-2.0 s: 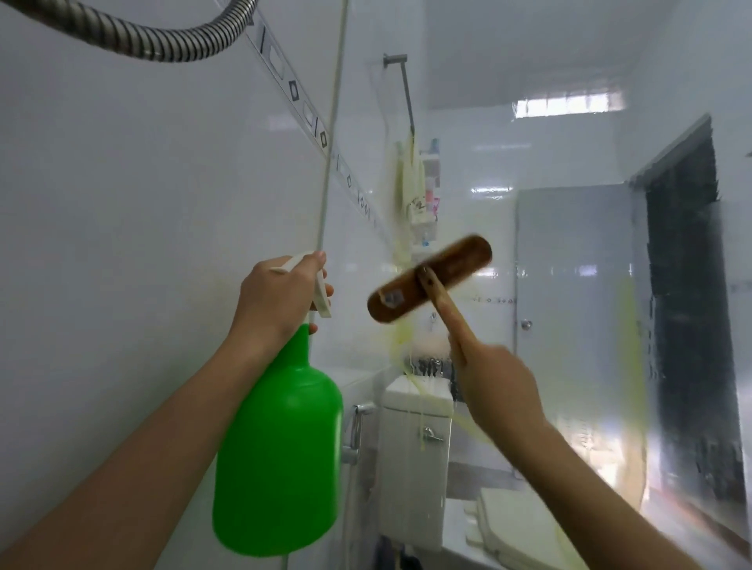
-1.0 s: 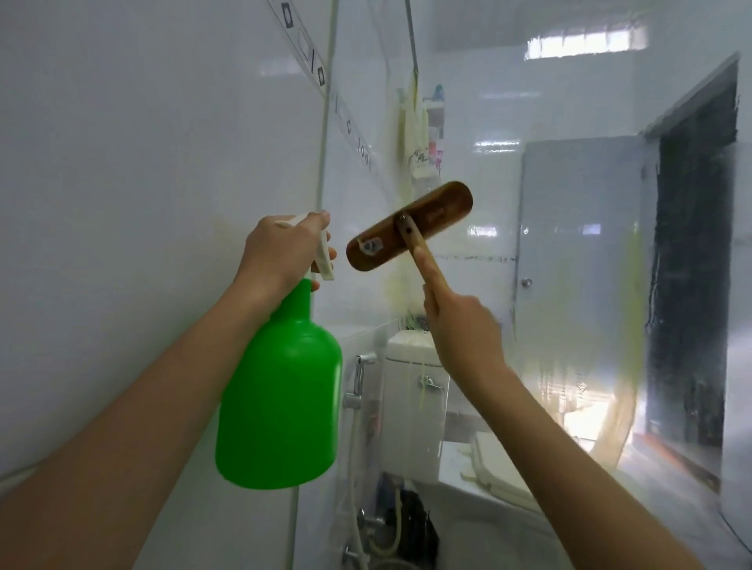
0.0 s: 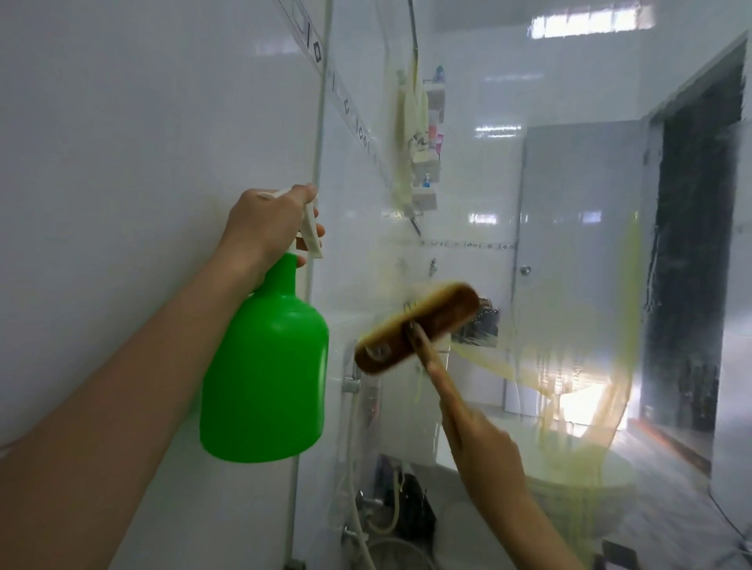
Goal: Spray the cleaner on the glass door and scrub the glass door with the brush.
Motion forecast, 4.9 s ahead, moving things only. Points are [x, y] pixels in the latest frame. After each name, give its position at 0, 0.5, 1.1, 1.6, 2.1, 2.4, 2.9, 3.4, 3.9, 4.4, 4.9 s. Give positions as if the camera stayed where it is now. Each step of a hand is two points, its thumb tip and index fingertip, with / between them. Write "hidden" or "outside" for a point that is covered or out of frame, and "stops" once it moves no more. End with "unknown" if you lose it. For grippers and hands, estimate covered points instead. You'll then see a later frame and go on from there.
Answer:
green spray bottle: [268, 349] [271, 348] [277, 357] [273, 362] [278, 366] [285, 377] [365, 410] [461, 468] outside outside outside
wooden scrub brush with handle: [418, 335] [406, 265] [411, 85] [406, 97] [420, 149] [499, 341] [585, 279] [683, 287] [675, 318] [668, 331] [666, 349]
left hand: [312, 185]/[322, 213] [309, 173]/[320, 200] [312, 181]/[322, 206] [312, 184]/[322, 210] [320, 192]/[329, 219] [337, 213]/[345, 238] [393, 237]/[406, 261] [478, 293]/[491, 312] [551, 477]/[574, 483] [551, 505]/[567, 533] [575, 501]/[598, 554]
right hand: [438, 426]/[442, 361] [430, 341]/[426, 288] [428, 129]/[418, 81] [425, 143]/[415, 87] [438, 198]/[434, 150] [507, 418]/[527, 367] [603, 359]/[604, 298] [683, 362]/[697, 308] [678, 382]/[690, 331] [679, 394]/[688, 345] [674, 418]/[684, 367]

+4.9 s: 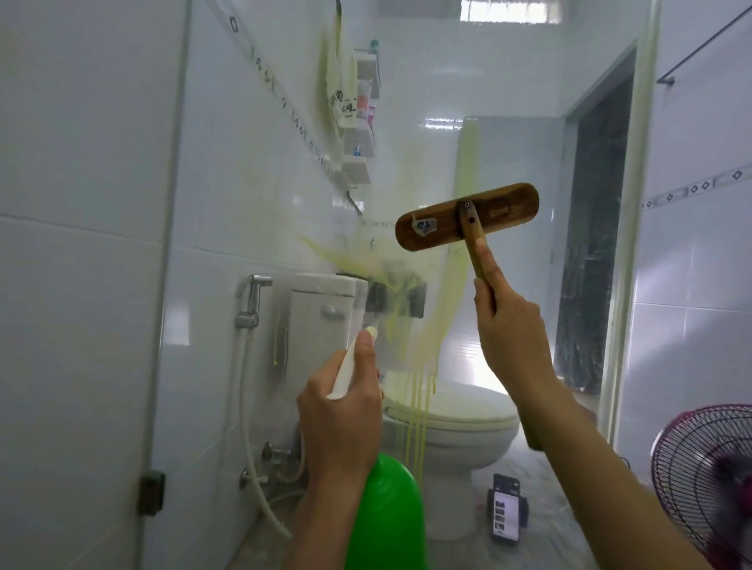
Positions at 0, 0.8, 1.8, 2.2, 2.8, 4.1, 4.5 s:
green spray bottle: [378, 505] [288, 509] [222, 509] [220, 510] [210, 516] [332, 492] [360, 412]
wooden scrub brush with handle: [470, 222] [402, 236] [370, 302] [346, 295] [348, 291] [458, 253] [495, 175]
left hand: [362, 331]/[382, 379] [289, 324]/[312, 354] [209, 331]/[240, 350] [207, 336]/[237, 359] [205, 338]/[236, 360] [322, 333]/[349, 356] [349, 245]/[379, 273]
right hand: [475, 283]/[485, 239] [410, 297]/[418, 252] [387, 375]/[394, 325] [370, 362]/[368, 310] [372, 361]/[367, 308] [468, 311]/[474, 266] [499, 231]/[509, 184]

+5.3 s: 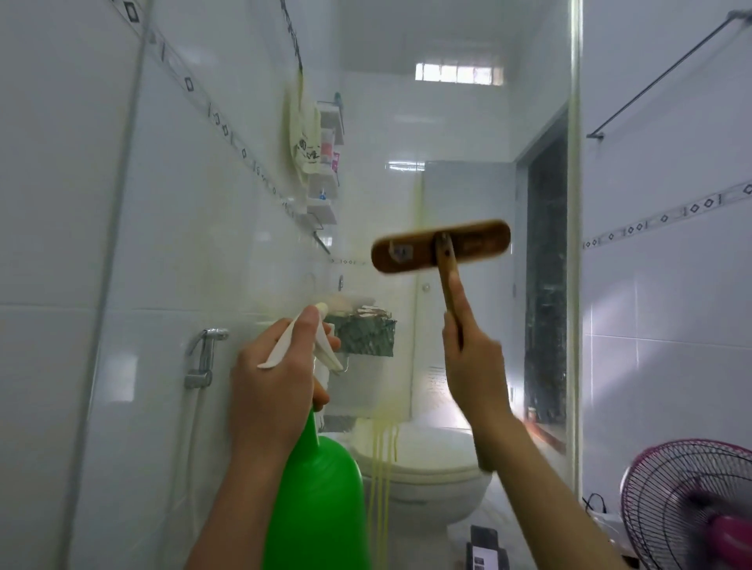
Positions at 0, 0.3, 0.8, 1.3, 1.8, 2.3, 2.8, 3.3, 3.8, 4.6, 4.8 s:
green spray bottle: [314, 491] [295, 492] [305, 513] [352, 408] [361, 402] [288, 480] outside outside outside outside outside
wooden scrub brush with handle: [444, 251] [448, 275] [432, 315] [484, 278] [480, 270] [457, 307] [434, 358] [405, 360] [386, 392] [418, 455] [428, 473]
left hand: [305, 302]/[338, 336] [287, 306]/[321, 337] [288, 331]/[323, 360] [361, 235]/[382, 278] [363, 226]/[380, 269] [311, 278]/[330, 308] [279, 425]/[299, 448] [288, 455]/[304, 482] [278, 474]/[290, 488] [276, 480]/[290, 501] [279, 471]/[297, 493]
right hand: [443, 317]/[458, 273] [452, 344]/[463, 298] [440, 387]/[450, 339] [499, 350]/[506, 304] [488, 336]/[499, 291] [462, 378]/[474, 330] [439, 437]/[453, 387] [414, 434]/[430, 391] [394, 471]/[411, 425] [418, 551]/[434, 498] outside/[445, 521]

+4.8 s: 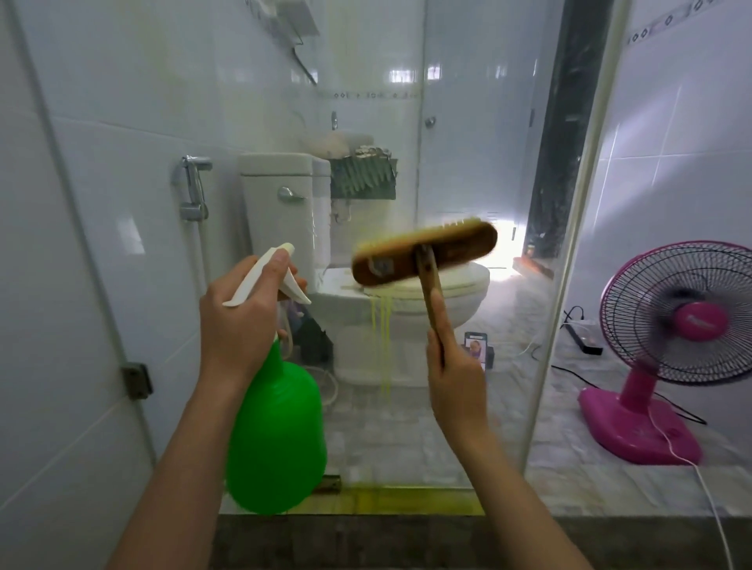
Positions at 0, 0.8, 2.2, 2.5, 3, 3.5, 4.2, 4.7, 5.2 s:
green spray bottle: [275, 409] [342, 426] [291, 493] [278, 493] [270, 488] [310, 478] [284, 469] [259, 477] [254, 477]
wooden scrub brush with handle: [425, 259] [517, 139] [412, 337] [414, 379] [399, 344] [386, 316] [410, 332] [388, 289] [332, 234]
left hand: [276, 250]/[297, 269] [362, 274]/[378, 293] [283, 339]/[302, 350] [273, 336]/[297, 352] [278, 331]/[297, 359] [313, 326]/[333, 365] [271, 317]/[296, 330] [241, 318]/[272, 336] [235, 323]/[264, 337]
right hand: [430, 335]/[440, 296] [514, 212]/[533, 164] [415, 398]/[409, 415] [420, 435]/[422, 463] [410, 400]/[413, 428] [395, 373]/[400, 406] [418, 387]/[425, 421] [396, 339]/[404, 377] [350, 287]/[361, 324]

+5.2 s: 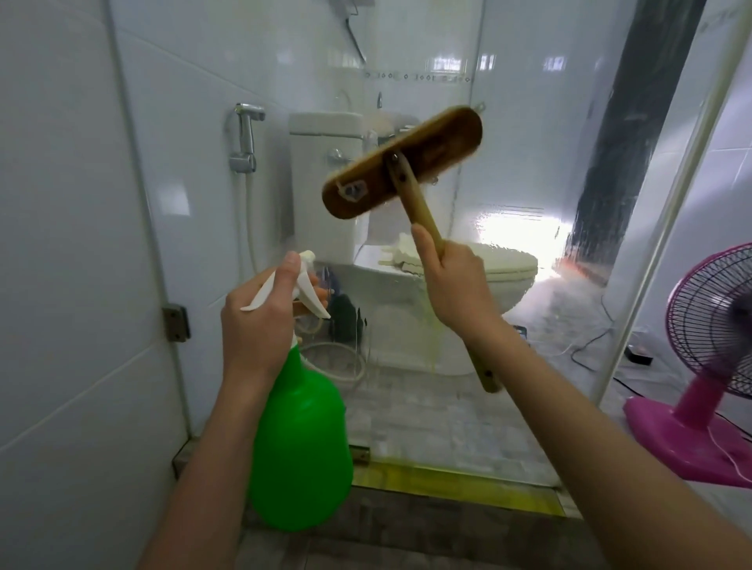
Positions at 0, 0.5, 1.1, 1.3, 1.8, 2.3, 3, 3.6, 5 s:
green spray bottle: [300, 421] [250, 493] [262, 520] [246, 530] [191, 559] outside [142, 559] [132, 540] [4, 337]
wooden scrub brush with handle: [402, 169] [397, 294] [441, 404] [356, 367] [281, 358] [244, 362] [319, 350] [241, 271] outside
left hand: [291, 252]/[319, 273] [265, 333]/[290, 352] [268, 375]/[291, 386] [255, 384]/[279, 402] [196, 402]/[220, 415] [138, 419]/[171, 431] [130, 411]/[161, 412] [109, 385]/[154, 392] outside/[32, 168]
right hand: [415, 231]/[421, 275] [414, 354]/[425, 384] [456, 459]/[472, 488] [376, 422]/[402, 437] [298, 409]/[323, 428] [267, 408]/[297, 426] [339, 402]/[365, 426] [263, 318]/[290, 348] [208, 55]/[250, 115]

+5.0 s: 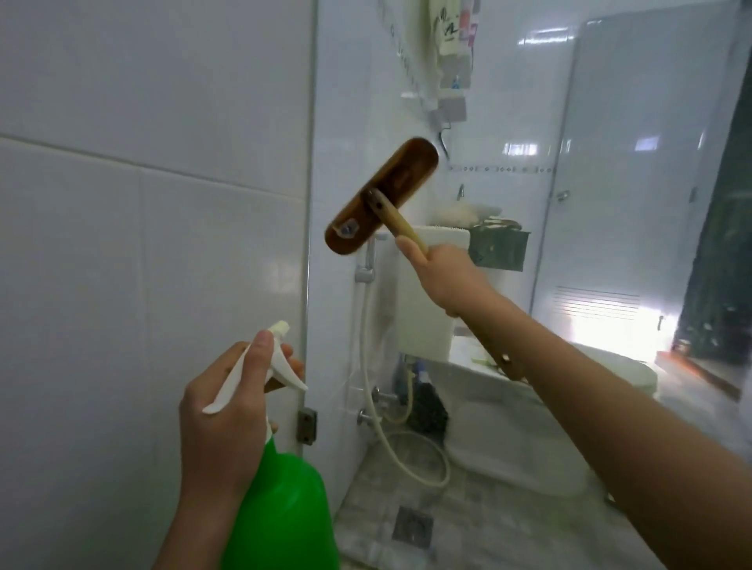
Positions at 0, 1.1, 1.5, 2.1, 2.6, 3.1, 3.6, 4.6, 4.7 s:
green spray bottle: [276, 505] [459, 513] [561, 513] [717, 554] outside outside outside outside outside
wooden scrub brush with handle: [382, 201] [586, 248] [675, 231] outside outside outside [649, 558] outside outside
left hand: [260, 336]/[296, 356] [443, 355]/[473, 381] [551, 332]/[587, 357] [679, 337]/[733, 369] [653, 487]/[713, 528] outside outside outside outside
right hand: [396, 241]/[416, 278] [593, 309]/[591, 357] [681, 287]/[682, 341] outside outside outside outside outside outside

